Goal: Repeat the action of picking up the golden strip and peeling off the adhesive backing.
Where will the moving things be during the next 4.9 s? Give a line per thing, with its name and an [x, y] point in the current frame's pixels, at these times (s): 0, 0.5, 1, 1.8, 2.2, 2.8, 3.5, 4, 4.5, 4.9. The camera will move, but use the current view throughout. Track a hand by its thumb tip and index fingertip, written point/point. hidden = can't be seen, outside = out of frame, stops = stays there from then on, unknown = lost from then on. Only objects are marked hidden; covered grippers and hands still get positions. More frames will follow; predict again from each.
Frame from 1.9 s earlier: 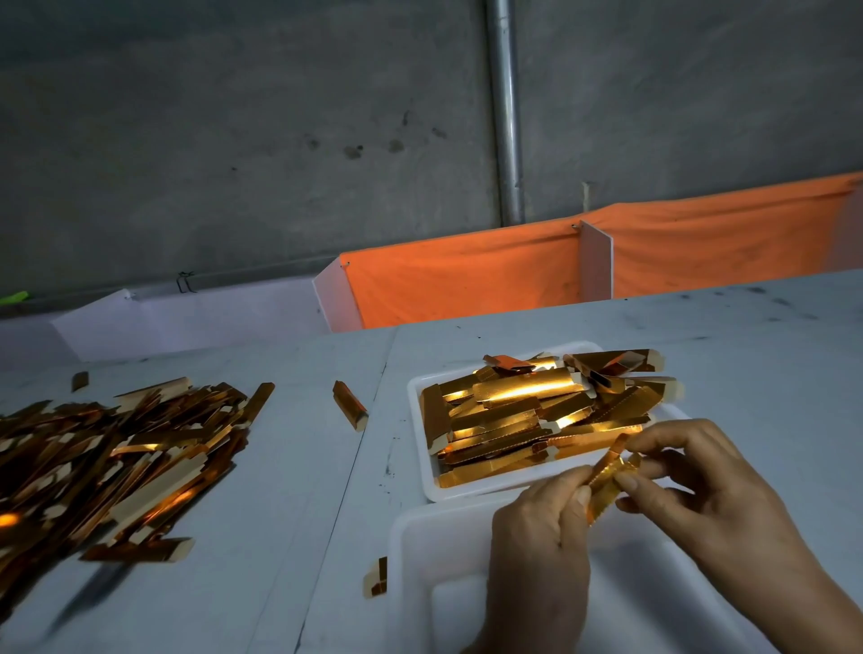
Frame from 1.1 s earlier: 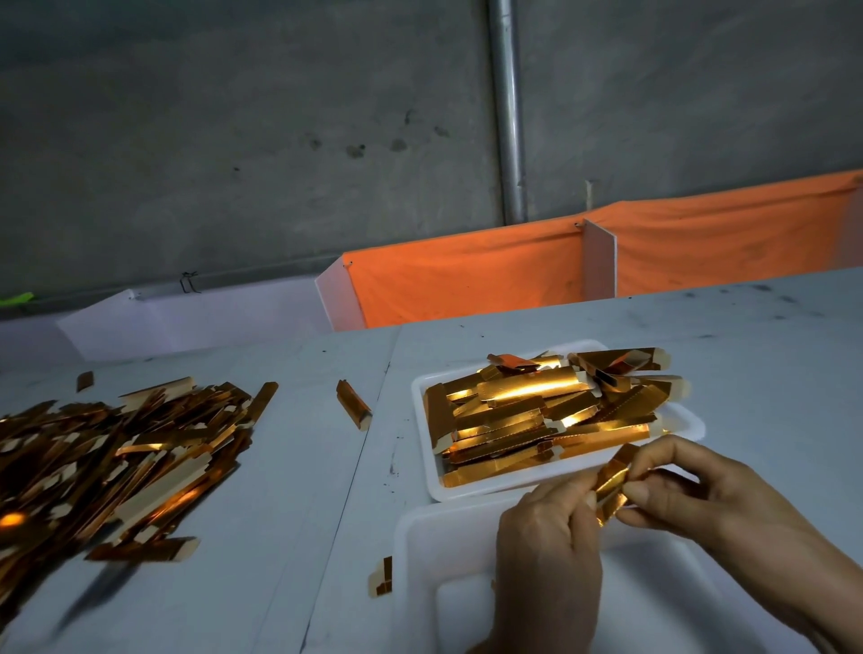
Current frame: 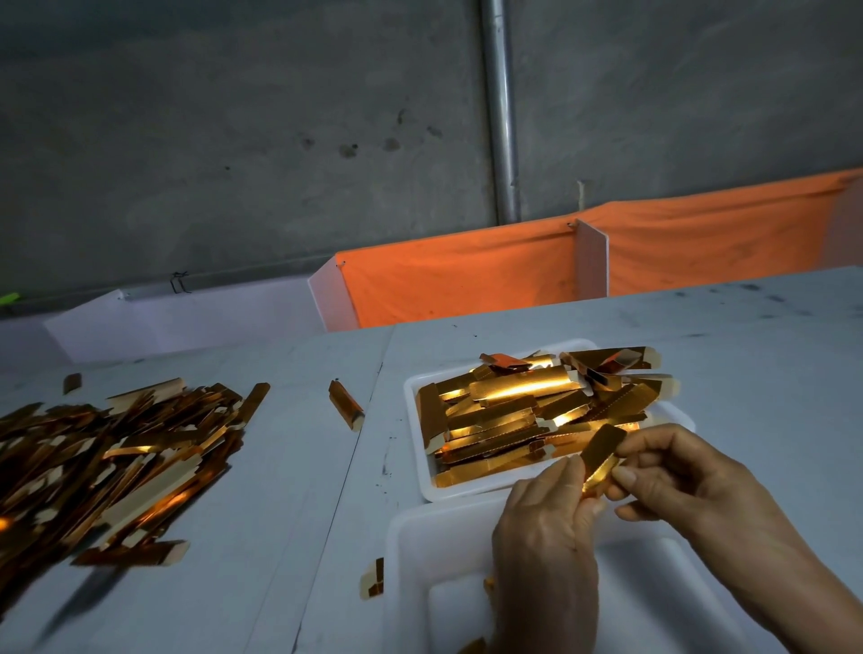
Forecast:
gold foil carton blank: [595, 475] [594, 472] [602, 478] [592, 534] [596, 527] [593, 532] [597, 520] [595, 537] [595, 545] [596, 546]
left hand: [616, 546]/[597, 487] [604, 529]/[588, 478] [596, 489]/[603, 459] [590, 510]/[619, 513] [599, 512]/[615, 503] [595, 496]/[628, 478] [579, 489]/[601, 471] [582, 520]/[611, 499] [592, 493]/[610, 486] [586, 496]/[601, 479]
right hand: [617, 476]/[609, 456] [617, 475]/[612, 462] [616, 486]/[607, 453] [621, 512]/[625, 504] [622, 487]/[613, 514] [623, 486]/[602, 494] [614, 484]/[598, 495] [619, 486]/[601, 493] [617, 486]/[606, 499] [612, 495]/[599, 499]

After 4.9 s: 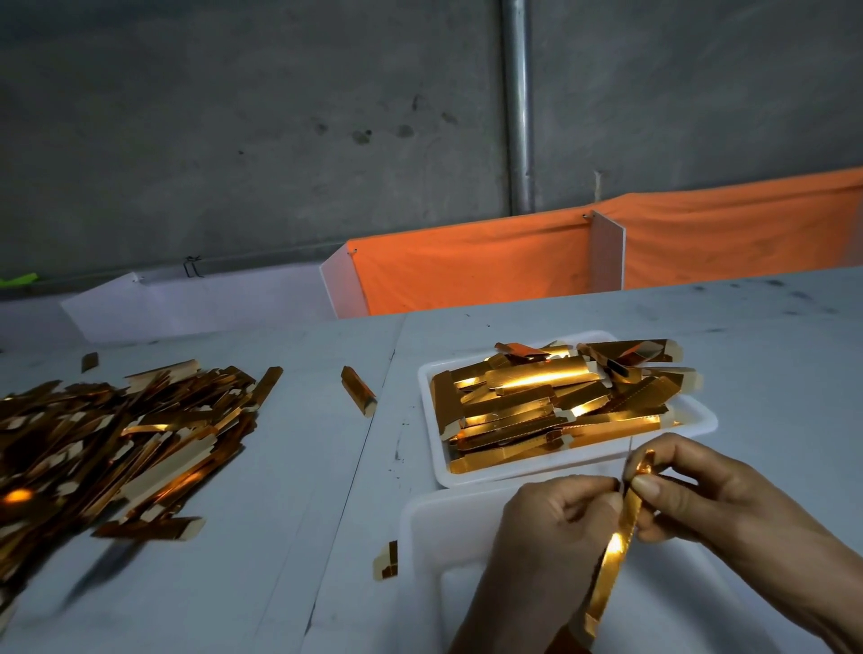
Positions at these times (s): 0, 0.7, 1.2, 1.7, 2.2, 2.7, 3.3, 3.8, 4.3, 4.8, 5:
gold foil carton blank: [619, 537] [610, 511] [584, 503] [586, 527] [592, 535] [602, 506] [602, 500] [599, 496] [598, 489] [587, 488] [595, 491]
left hand: [609, 486]/[624, 470] [601, 479]/[615, 457] [560, 466]/[590, 446] [564, 478]/[597, 461] [573, 486]/[594, 461] [624, 524]/[614, 469] [607, 510]/[608, 455] [605, 502]/[598, 450] [599, 495]/[612, 449] [597, 484]/[599, 455] [620, 487]/[600, 450]
right hand: [637, 486]/[623, 489] [652, 483]/[640, 476] [598, 541]/[585, 519] [603, 543]/[599, 533] [614, 543]/[610, 533] [628, 520]/[627, 525] [623, 523]/[626, 532] [614, 543]/[606, 538] [630, 509]/[623, 510] [649, 503]/[630, 495] [630, 462]/[609, 460]

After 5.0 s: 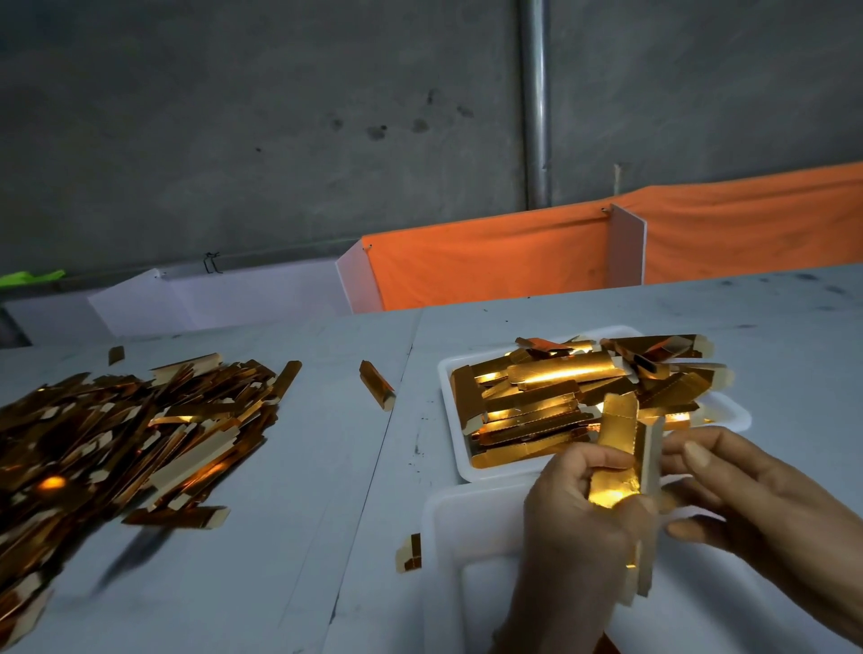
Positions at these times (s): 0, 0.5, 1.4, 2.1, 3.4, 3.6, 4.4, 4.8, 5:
gold foil carton blank: [628, 488] [655, 484] [685, 544] [674, 560] [643, 521] [638, 507] [648, 495] [653, 484] [652, 485]
left hand: [654, 484]/[633, 447] [667, 497]/[642, 436] [644, 488]/[672, 481] [625, 509]/[645, 495] [605, 487]/[623, 484] [595, 462]/[612, 441] [628, 476]/[636, 437] [608, 463]/[609, 417] [648, 495]/[659, 473]
right hand: [668, 459]/[642, 457] [646, 491]/[651, 405] [682, 457]/[666, 475] [668, 467]/[660, 450] [719, 455]/[685, 440] [678, 532]/[630, 484] [658, 490]/[630, 457] [661, 480]/[636, 454] [667, 479]/[639, 456]

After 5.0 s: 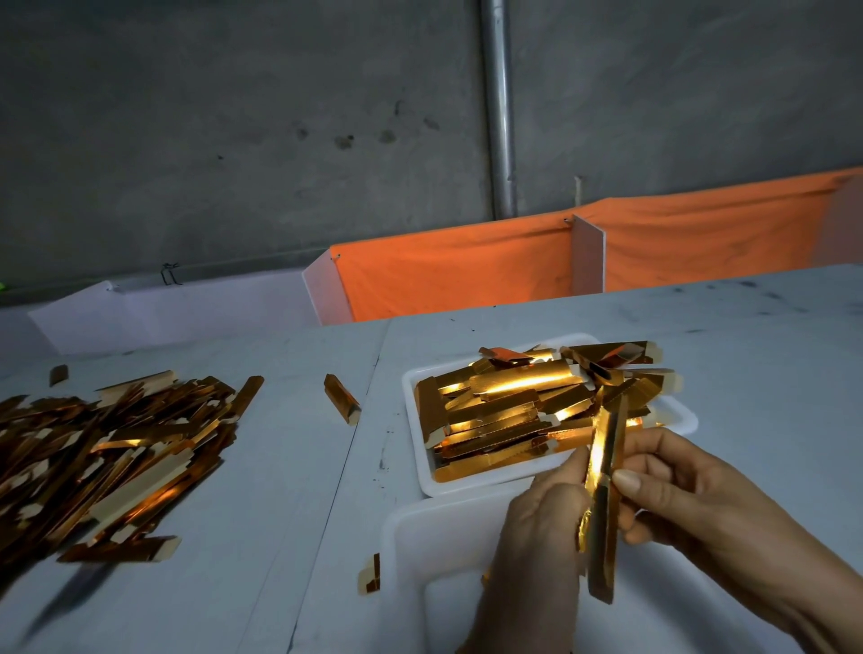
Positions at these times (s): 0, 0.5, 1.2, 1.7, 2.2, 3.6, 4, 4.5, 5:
gold foil carton blank: [603, 492] [600, 493] [600, 493] [595, 493] [595, 498] [605, 520] [601, 489] [604, 489] [610, 469]
left hand: [599, 503]/[610, 480] [623, 521]/[621, 459] [607, 506]/[587, 440] [590, 498]/[582, 441] [571, 500]/[583, 455] [605, 511]/[596, 460] [648, 497]/[625, 430] [638, 508]/[613, 445] [626, 530]/[606, 451]
right hand: [615, 487]/[590, 464] [618, 490]/[595, 469] [616, 492]/[593, 467] [610, 491]/[601, 472] [610, 487]/[597, 476] [599, 467]/[594, 488] [614, 472]/[589, 481] [644, 451]/[602, 428] [661, 444]/[646, 481]

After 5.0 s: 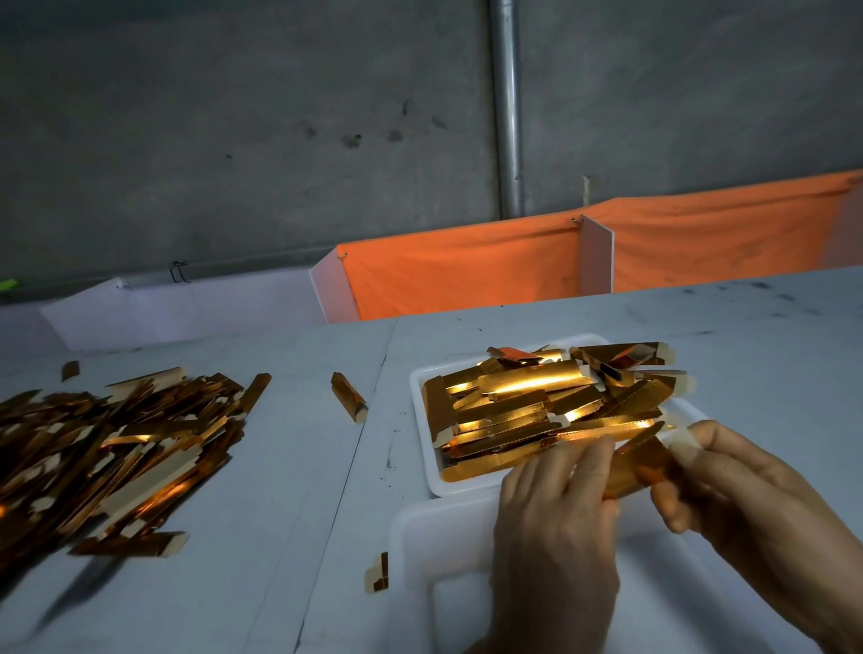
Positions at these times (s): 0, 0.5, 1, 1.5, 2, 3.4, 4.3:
gold foil carton blank: [623, 471] [624, 484] [612, 491] [624, 480] [628, 492] [599, 510] [601, 516]
left hand: [638, 533]/[618, 452] [644, 500]/[632, 432] [634, 526]/[626, 461] [632, 498]/[622, 411] [646, 512]/[634, 424] [639, 520]/[643, 490] [642, 535]/[656, 498]
right hand: [676, 447]/[661, 484] [667, 461]/[639, 461] [661, 467]/[631, 453] [693, 457]/[639, 457] [664, 474]/[646, 487] [647, 512]/[622, 498] [628, 490]/[623, 498]

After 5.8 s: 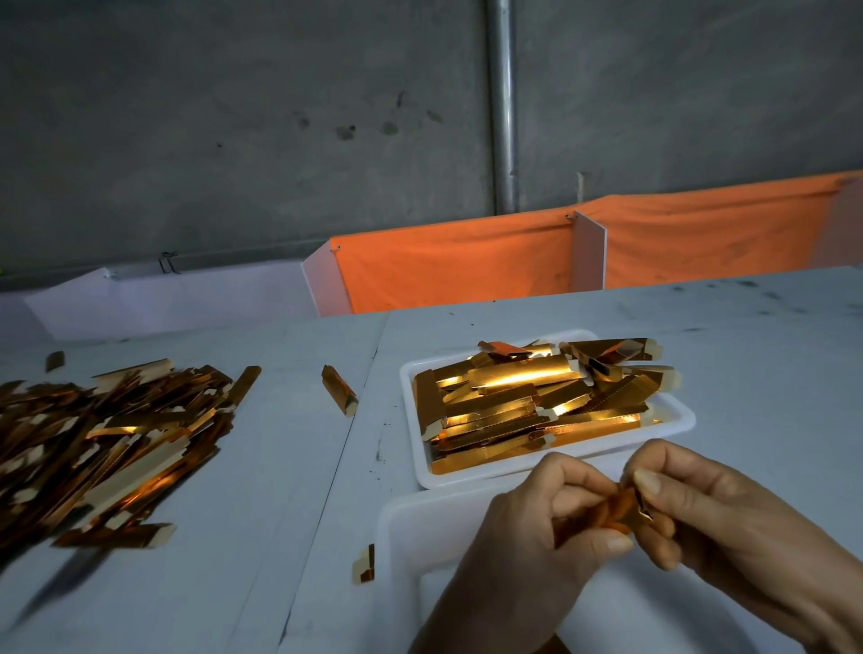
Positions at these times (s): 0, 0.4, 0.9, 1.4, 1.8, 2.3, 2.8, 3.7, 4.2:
gold foil carton blank: [596, 514] [581, 503] [579, 503] [581, 515] [578, 502] [615, 490] [572, 514] [603, 510] [581, 498]
left hand: [640, 530]/[634, 488] [627, 518]/[624, 484] [623, 519]/[622, 492] [612, 525]/[621, 497] [624, 522]/[637, 462] [718, 548]/[630, 391] [600, 482]/[558, 445] [671, 528]/[623, 433] [632, 515]/[624, 441]
right hand: [657, 502]/[638, 511] [634, 490]/[615, 483] [628, 496]/[615, 488] [619, 513]/[614, 502] [629, 464]/[585, 501] [688, 455]/[590, 448] [568, 556]/[572, 509] [631, 478]/[604, 462] [633, 487]/[609, 475]

